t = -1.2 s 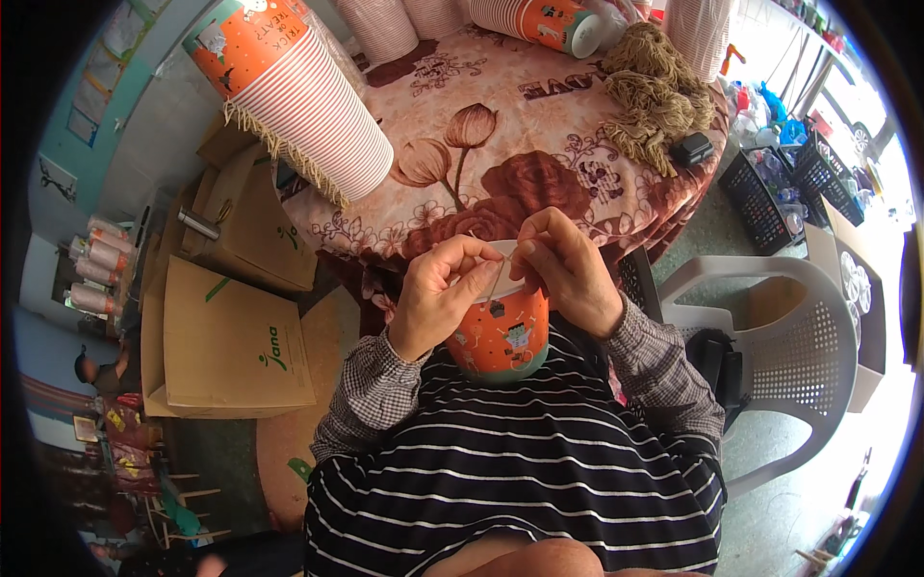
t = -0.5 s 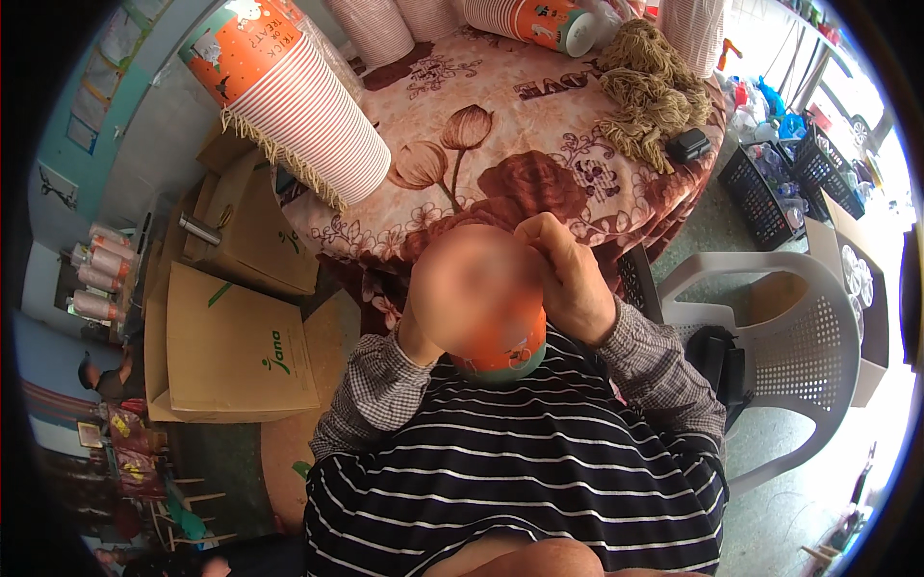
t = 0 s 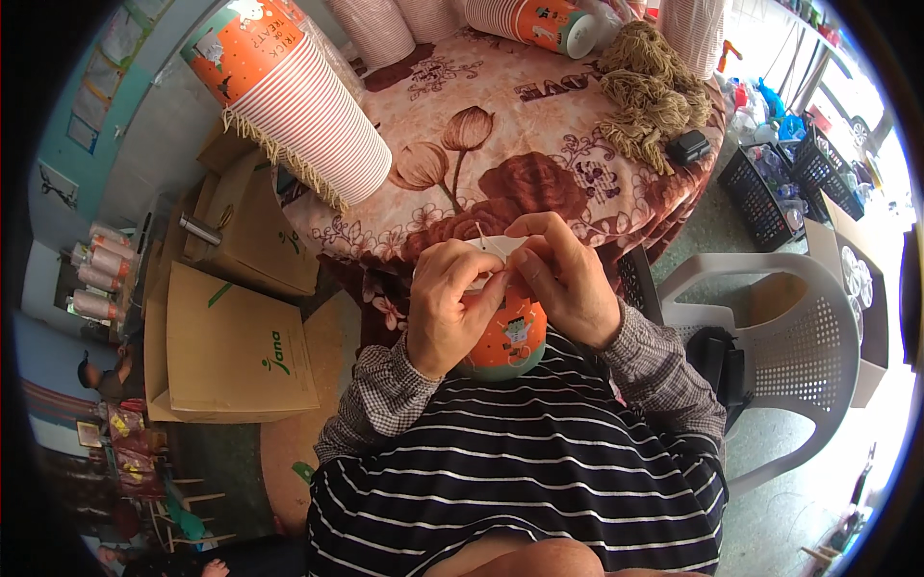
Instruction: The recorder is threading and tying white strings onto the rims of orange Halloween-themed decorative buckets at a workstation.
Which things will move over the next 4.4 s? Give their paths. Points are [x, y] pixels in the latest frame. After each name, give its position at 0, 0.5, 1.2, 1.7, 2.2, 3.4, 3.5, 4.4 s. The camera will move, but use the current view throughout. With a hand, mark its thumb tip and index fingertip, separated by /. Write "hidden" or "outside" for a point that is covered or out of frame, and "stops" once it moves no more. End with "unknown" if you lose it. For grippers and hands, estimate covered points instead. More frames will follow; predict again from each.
orange Halloween paper bucket: [501, 317] [499, 312] [506, 308] [513, 319] [504, 314] [491, 305] [491, 305] [481, 298]
thin beige handle string: [504, 264] [504, 273] [521, 242] [503, 294] [496, 293] [481, 262] [481, 261] [504, 277]
left hand: [502, 275]/[497, 265] [486, 278]/[476, 272] [467, 287]/[458, 286] [493, 293]/[487, 289] [490, 293]/[485, 285] [472, 298]/[479, 283] [472, 298]/[477, 284] [445, 347]/[446, 331]
right hand: [523, 257]/[518, 233] [528, 246]/[528, 227] [551, 216]/[548, 203] [515, 305]/[508, 290] [515, 315]/[518, 304] [504, 315]/[501, 310] [503, 315]/[500, 312] [557, 363]/[551, 362]

